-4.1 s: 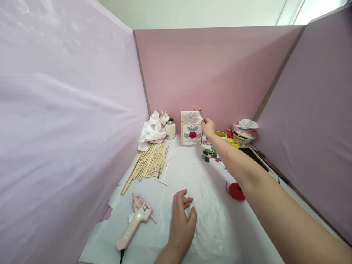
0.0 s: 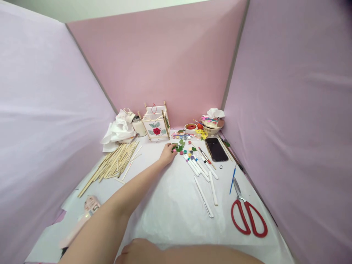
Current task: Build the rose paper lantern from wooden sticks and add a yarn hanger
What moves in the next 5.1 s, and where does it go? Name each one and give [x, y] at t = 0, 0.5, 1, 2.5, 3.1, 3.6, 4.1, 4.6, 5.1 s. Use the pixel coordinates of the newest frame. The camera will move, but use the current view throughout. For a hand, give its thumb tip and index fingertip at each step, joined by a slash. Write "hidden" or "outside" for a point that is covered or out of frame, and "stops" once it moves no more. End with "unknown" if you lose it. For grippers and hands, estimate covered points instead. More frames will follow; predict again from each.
main bundle of wooden sticks: [91, 181] [91, 181] [91, 181] [91, 181] [91, 181] [91, 181] [112, 181] [139, 181] [162, 178]
left hand: [177, 152]/[177, 145] [177, 150]/[176, 144] [138, 192]/[141, 189] [62, 209]/[69, 206] [57, 254]/[60, 239] [78, 190]/[82, 185] unknown

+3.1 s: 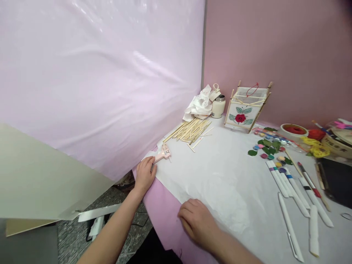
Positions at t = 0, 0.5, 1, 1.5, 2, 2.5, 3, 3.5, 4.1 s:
main bundle of wooden sticks: [172, 134] [172, 134] [189, 142] [217, 155] [235, 165] [238, 167] [237, 164] [232, 160] [233, 163]
bunch of white markers: [290, 183] [290, 183] [290, 183] [290, 183] [290, 183] [290, 183] [290, 183] [290, 183] [292, 170]
white pen: [290, 227] [290, 227] [290, 227] [290, 227] [290, 227] [290, 227] [290, 227] [274, 201] hidden
left hand: [155, 166]/[156, 159] [168, 136]/[169, 134] unknown
right hand: [183, 216]/[180, 219] [183, 216]/[180, 219] [183, 217]/[182, 219] [216, 179]/[213, 177] [240, 158]/[241, 163] [242, 159]/[236, 159] [245, 161]/[240, 160] [293, 222]/[287, 217] [270, 173]/[276, 160]

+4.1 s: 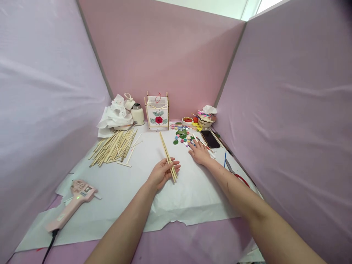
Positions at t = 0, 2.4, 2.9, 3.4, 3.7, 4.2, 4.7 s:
main bundle of wooden sticks: [168, 158] [170, 157] [170, 158] [160, 146] [167, 147] [168, 151] [174, 158]
left hand: [175, 163]/[174, 160] [176, 163]/[176, 161] [176, 164]/[176, 161] [170, 159]/[169, 157] [171, 162]/[173, 161] [177, 163]/[176, 162] [180, 168]/[181, 164]
right hand: [190, 152]/[189, 143] [214, 140]/[216, 149] [216, 141]/[217, 148] [217, 142]/[218, 150] [217, 143]/[218, 152] [190, 141]/[190, 146] [175, 148]/[169, 152]

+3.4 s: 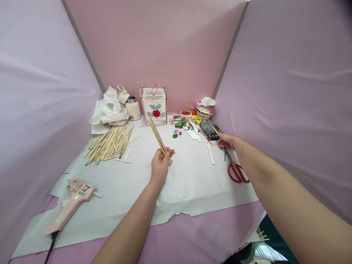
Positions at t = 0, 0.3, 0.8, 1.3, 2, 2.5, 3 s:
main bundle of wooden sticks: [159, 140] [167, 141] [169, 144] [175, 151] [176, 154] [174, 143] [179, 147]
left hand: [171, 153]/[170, 150] [172, 156]/[174, 154] [179, 156]/[177, 155] [182, 161]/[183, 157] [181, 162]/[183, 158] [181, 160]/[182, 156] [181, 163]/[184, 159]
right hand: [217, 134]/[217, 142] [217, 135]/[217, 144] [190, 134]/[190, 139] [175, 141]/[169, 146] [172, 149]/[170, 149] [177, 144]/[173, 139] [180, 140]/[176, 140]

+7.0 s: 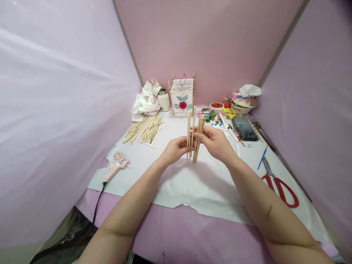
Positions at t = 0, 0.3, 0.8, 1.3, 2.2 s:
left hand: [195, 150]/[195, 145] [195, 152]/[196, 149] [198, 152]/[201, 152] [200, 153]/[204, 153] [202, 152]/[203, 150]
right hand: [195, 133]/[190, 131] [194, 135]/[188, 130] [192, 136]/[187, 135] [194, 136]/[189, 135] [201, 139]/[199, 142]

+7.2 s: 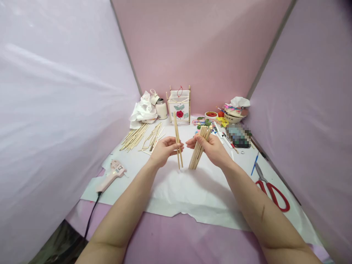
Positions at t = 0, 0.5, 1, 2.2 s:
main bundle of wooden sticks: [199, 148] [198, 148] [192, 149] [191, 147]
pair of wooden sticks: [178, 142] [188, 145] [185, 147] hidden
left hand: [182, 145]/[181, 143] [193, 155]/[190, 152] [190, 157]/[191, 154] [197, 162]/[201, 161]
right hand: [197, 135]/[190, 141] [195, 136]/[190, 136] [186, 139]/[182, 135] [187, 138]/[183, 138]

